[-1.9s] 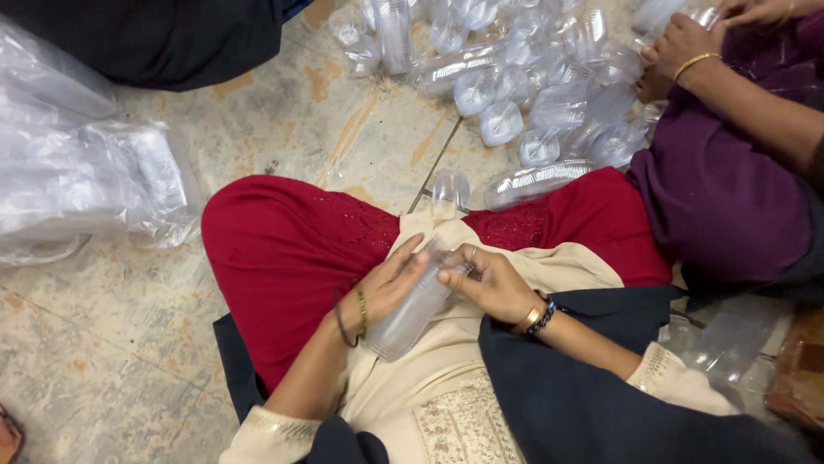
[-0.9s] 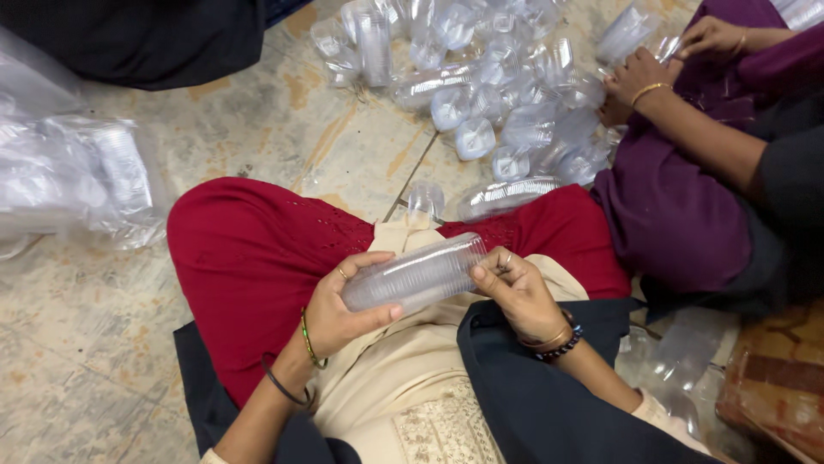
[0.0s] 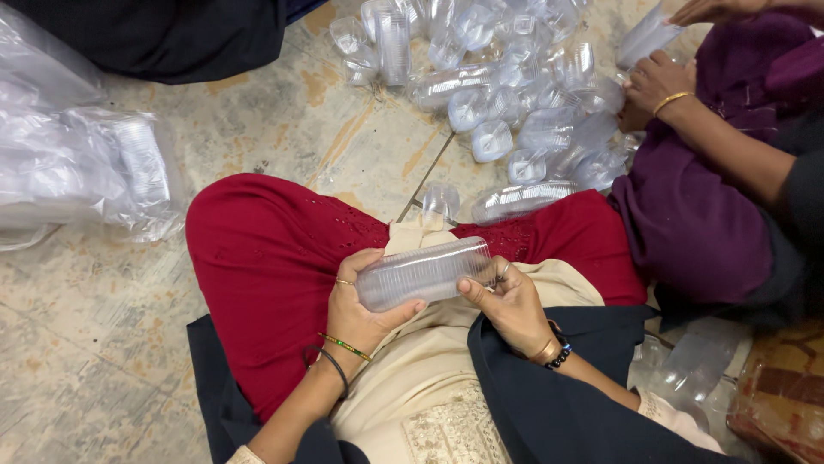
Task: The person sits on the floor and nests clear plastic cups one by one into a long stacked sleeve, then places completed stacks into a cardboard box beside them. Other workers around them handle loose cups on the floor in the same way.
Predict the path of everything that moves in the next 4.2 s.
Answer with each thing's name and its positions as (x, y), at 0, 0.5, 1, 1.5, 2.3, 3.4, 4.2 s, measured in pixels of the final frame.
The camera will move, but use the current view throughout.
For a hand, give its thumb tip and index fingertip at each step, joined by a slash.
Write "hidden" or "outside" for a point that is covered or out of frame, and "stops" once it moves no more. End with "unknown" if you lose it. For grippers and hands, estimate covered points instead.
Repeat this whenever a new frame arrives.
left hand: (418, 303)/(377, 255) (392, 264)/(388, 250) stops
right hand: (464, 285)/(475, 287) (489, 260)/(475, 240) (488, 268)/(480, 245) (482, 271)/(481, 242) (470, 279)/(480, 240) (458, 284)/(483, 233) (450, 287)/(487, 228)

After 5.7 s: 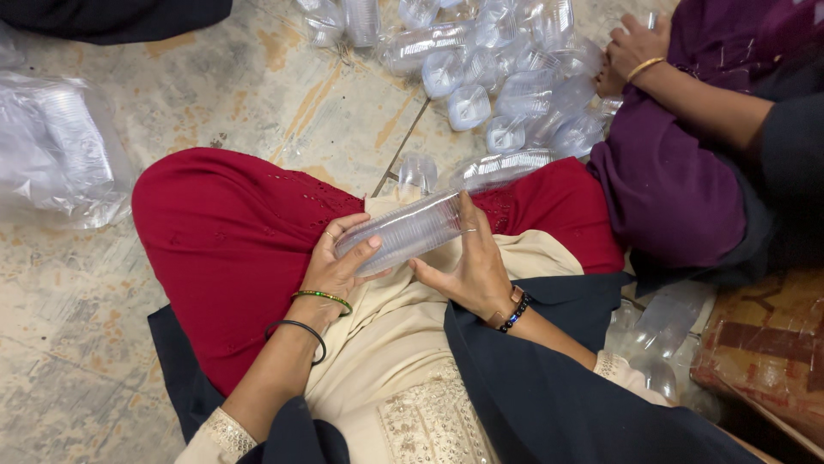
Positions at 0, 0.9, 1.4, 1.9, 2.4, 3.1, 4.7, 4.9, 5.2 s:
long stack of clear plastic cups: (400, 233) (404, 230) (405, 228) (407, 228) (409, 228) (391, 287) hidden hidden hidden
short stack of clear plastic cups: (416, 174) (416, 174) (416, 174) (416, 174) (416, 174) (416, 174) (412, 135) stops
left hand: (374, 240)/(367, 220) (382, 241)/(370, 215) (382, 239)/(370, 214) (383, 236)/(372, 214) (387, 239)/(373, 215) (428, 261)/(412, 218) unknown
right hand: (416, 263)/(466, 187) (412, 261)/(450, 189) (406, 265)/(443, 190) (402, 267)/(440, 188) (404, 266)/(447, 189) (439, 265)/(420, 255) (413, 170)/(409, 159) (408, 167)/(405, 157) (408, 160)/(403, 146)

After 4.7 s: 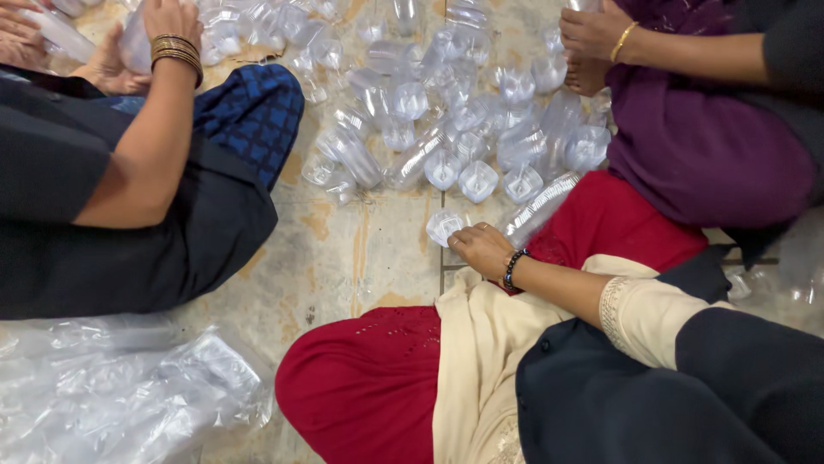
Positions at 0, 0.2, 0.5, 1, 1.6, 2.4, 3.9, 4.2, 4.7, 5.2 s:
short stack of clear plastic cups: (447, 228) (446, 229) (446, 228) (425, 249) (415, 239) (423, 224) hidden hidden hidden hidden
long stack of clear plastic cups: (418, 156) (418, 156) (418, 156) (418, 156) (422, 177) (415, 182) (522, 341) (528, 348) (512, 339) (507, 323)
right hand: (463, 251)/(455, 244) (458, 250)/(451, 244) (455, 243)/(445, 235) (449, 223)/(445, 212) (421, 177)/(427, 142) (422, 161)/(430, 159) (564, 316)/(543, 294) (568, 329)/(554, 307) (569, 314)/(564, 308) (569, 278)/(550, 287)

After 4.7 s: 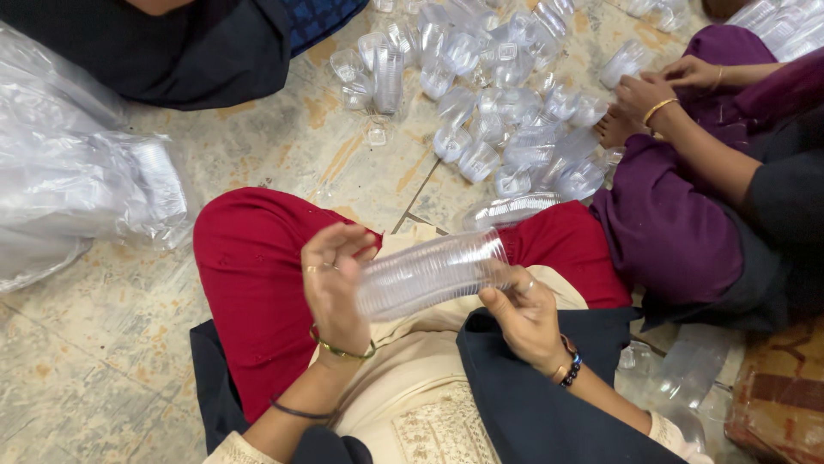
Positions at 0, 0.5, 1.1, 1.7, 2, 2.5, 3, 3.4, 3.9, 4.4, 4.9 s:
long stack of clear plastic cups: (430, 275) (432, 267) (432, 271) (431, 271) (434, 273) (423, 275) (421, 277) (406, 301) stops
left hand: (363, 261)/(354, 227) (401, 275)/(401, 260) (409, 295)/(397, 254) (416, 300)/(396, 254) (422, 307)/(398, 259) (391, 286)/(391, 264) (403, 296)/(389, 263) (419, 296)/(410, 272) (423, 294)/(415, 268) (432, 294)/(418, 279) (427, 289)/(418, 271)
right hand: (485, 291)/(484, 285) (503, 261)/(483, 264) (515, 251)/(481, 263) (483, 285)/(484, 268) (472, 282)/(479, 271) (479, 280)/(481, 275) (470, 292)/(477, 285) (451, 285)/(457, 286) (449, 277)/(452, 283) (445, 287)/(450, 291) (443, 287)/(447, 291)

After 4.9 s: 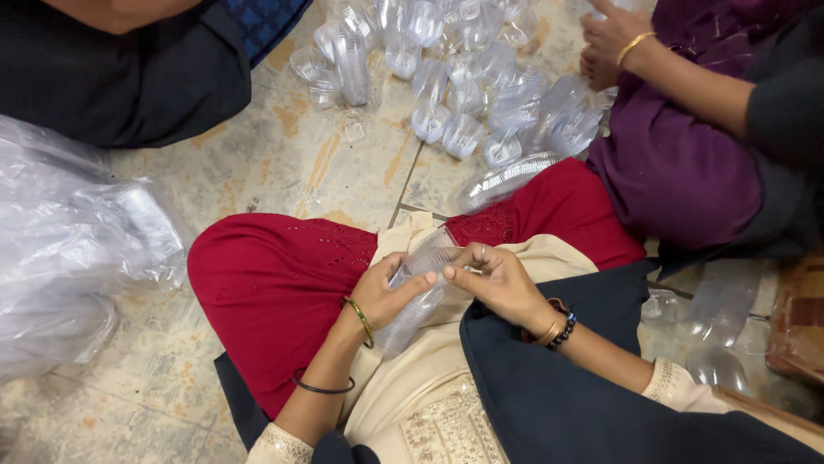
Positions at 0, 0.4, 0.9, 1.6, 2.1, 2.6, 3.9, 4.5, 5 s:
long stack of clear plastic cups: (413, 291) (420, 291) (410, 315) (416, 312) (403, 292) (397, 287) stops
single clear plastic cup: hidden hidden hidden (425, 194) (425, 194) (423, 193) (465, 222) (476, 208) (477, 212)
left hand: (433, 280)/(423, 261) (433, 285)/(415, 258) (433, 286)/(421, 274) (441, 273)/(430, 261) (403, 263)/(420, 244) (391, 254)/(416, 242) (383, 248)/(413, 238) stops
right hand: (449, 275)/(454, 277) (450, 289)/(449, 272) (494, 249)/(487, 249) (471, 202)/(469, 210) (427, 181)/(426, 160) (416, 204)/(418, 175) (459, 236)/(449, 201) (477, 234)/(469, 188) (500, 208)/(472, 185)

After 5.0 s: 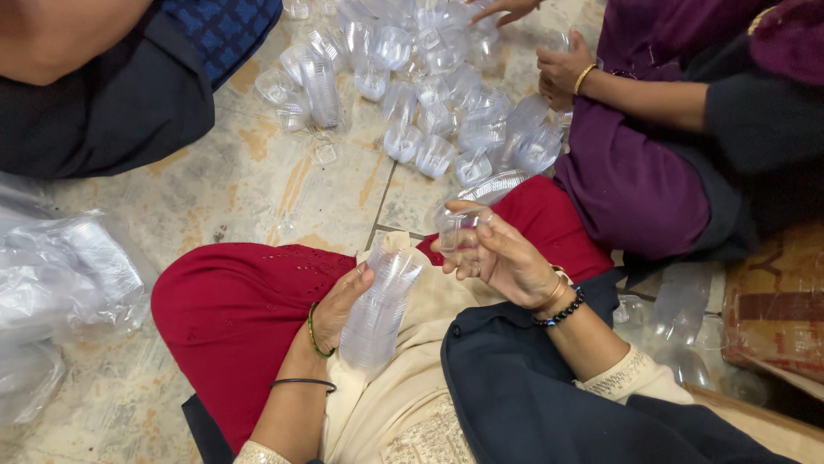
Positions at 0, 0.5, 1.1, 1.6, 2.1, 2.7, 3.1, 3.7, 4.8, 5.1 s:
long stack of clear plastic cups: (379, 311) (379, 308) (378, 308) (380, 309) (380, 309) (380, 307) (381, 307) (383, 306) (407, 309) (418, 310)
single clear plastic cup: (461, 235) (468, 228) (465, 234) (462, 238) (458, 236) (447, 264) (445, 256) (459, 234) (433, 258) (438, 272)
left hand: (372, 271)/(399, 257) (372, 271)/(399, 258) (371, 272)/(399, 260) (373, 271)/(401, 261) (371, 271)/(400, 262) (372, 271)/(401, 262) (374, 272)/(402, 260) (374, 272)/(401, 262) (417, 332)/(416, 300) (429, 332)/(403, 279)
right hand: (483, 230)/(452, 206) (467, 252)/(457, 206) (490, 230)/(460, 209) (486, 217)/(451, 210) (468, 254)/(451, 204) (462, 279)/(439, 233) (456, 273)/(441, 223) (487, 211)/(453, 236) (418, 268)/(410, 246) (431, 260)/(417, 255)

